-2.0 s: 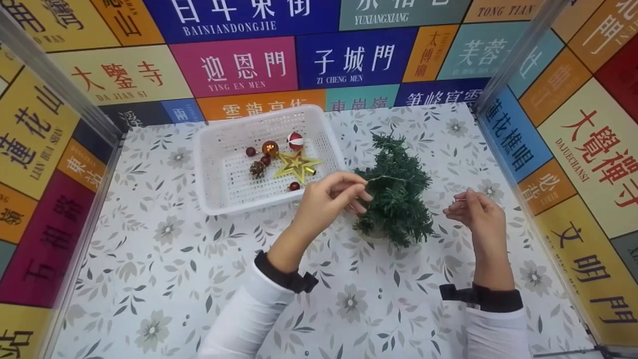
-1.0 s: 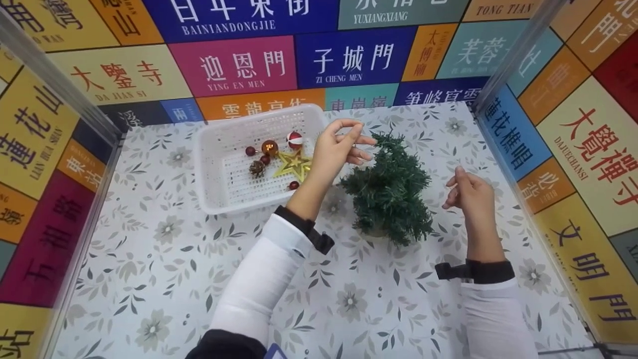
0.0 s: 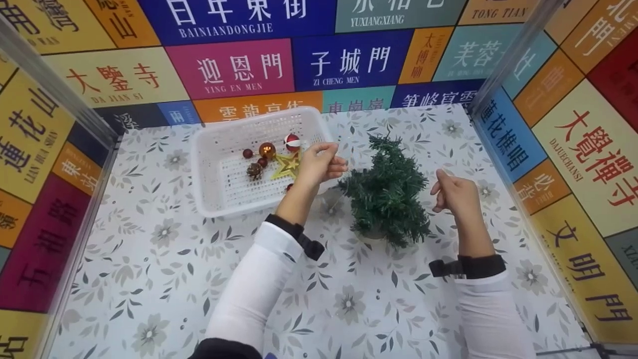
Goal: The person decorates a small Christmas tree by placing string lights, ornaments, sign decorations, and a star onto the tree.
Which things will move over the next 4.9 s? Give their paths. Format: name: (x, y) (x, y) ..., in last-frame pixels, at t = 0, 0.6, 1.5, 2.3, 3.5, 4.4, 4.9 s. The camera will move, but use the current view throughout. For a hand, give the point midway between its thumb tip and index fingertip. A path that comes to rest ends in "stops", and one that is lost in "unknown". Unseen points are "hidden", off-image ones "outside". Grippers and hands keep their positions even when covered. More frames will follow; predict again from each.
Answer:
thin wire string lights: (391, 177) (388, 181) (386, 187) (381, 195) (368, 210) (388, 219) (393, 223)
left hand: (343, 141) (323, 158) (304, 188) (340, 236) (368, 268) (345, 258) (328, 251)
right hand: (439, 178) (433, 182) (434, 180) (431, 182) (372, 258) (405, 246) (422, 228)

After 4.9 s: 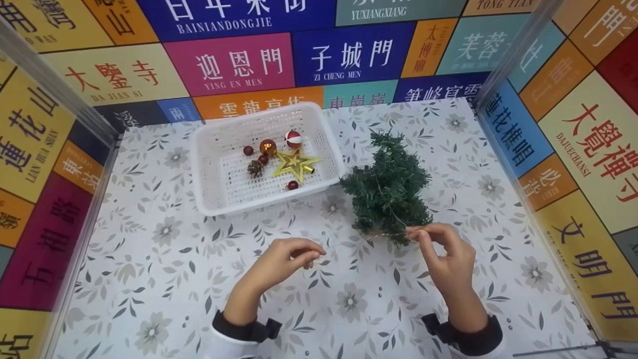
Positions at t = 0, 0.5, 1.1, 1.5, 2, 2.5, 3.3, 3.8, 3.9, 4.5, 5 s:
thin wire string lights: (395, 221) (397, 224) (396, 224) (395, 222) (395, 219) (398, 209) (400, 205) (399, 205) stops
left hand: (329, 250) (318, 245) (312, 252) (310, 247) (306, 226) (340, 166) (356, 124) (358, 148) (357, 154) (348, 171) (351, 179)

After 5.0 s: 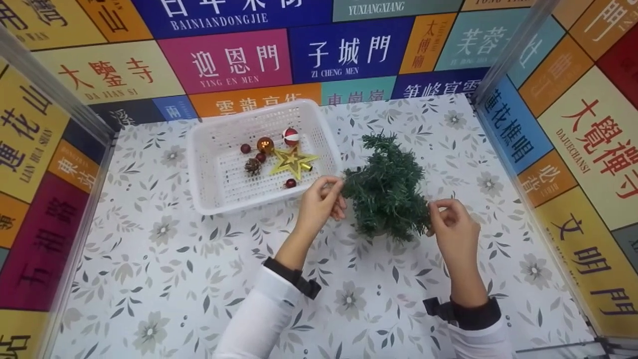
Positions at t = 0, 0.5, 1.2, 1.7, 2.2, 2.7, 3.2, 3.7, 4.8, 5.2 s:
left hand: (349, 177) (355, 199) (365, 224) (368, 222) (362, 211) stops

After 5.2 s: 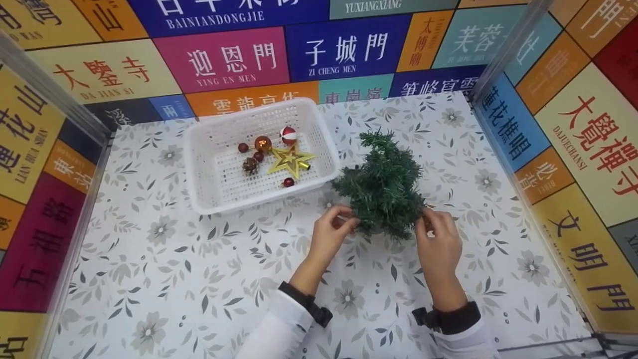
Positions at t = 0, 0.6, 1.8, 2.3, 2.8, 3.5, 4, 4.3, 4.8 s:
left hand: (362, 212) (359, 210) (359, 223) (366, 225) (365, 220) (357, 210) (350, 206) (337, 196) (305, 160)
right hand: (428, 208) (439, 201) (420, 208) (411, 215) (405, 223) (391, 231) (392, 229) (414, 210) (451, 196)

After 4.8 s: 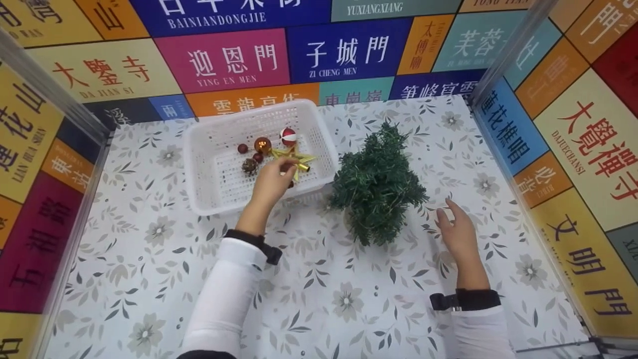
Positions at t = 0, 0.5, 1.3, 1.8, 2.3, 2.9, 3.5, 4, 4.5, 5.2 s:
small red ball ornament: (290, 184) (290, 184) (287, 179) (285, 175) (289, 156) (318, 181) (349, 231) (365, 243) (369, 242) (368, 247)
left hand: (305, 162) (292, 174) (295, 183) (297, 177) (297, 153) (327, 177) (358, 228) (372, 239) (361, 230) (345, 222)
right hand: (450, 199) (448, 200) (441, 203) (447, 199) (459, 191) (443, 199) (376, 232) (369, 238) (371, 238) (369, 243)

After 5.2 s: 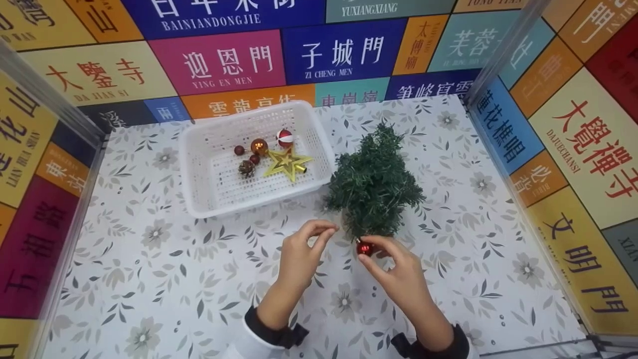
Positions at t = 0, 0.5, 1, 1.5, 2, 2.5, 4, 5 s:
small red ball ornament: (365, 248) (339, 246) (345, 256) (346, 261) (348, 245) (341, 207) stops
left hand: (341, 224) (354, 231) (356, 235) (356, 236) (352, 229) (350, 191) (351, 181) (328, 197)
right hand: (365, 244) (357, 246) (354, 237) (355, 239) (358, 228) (364, 202) (362, 188) (427, 175)

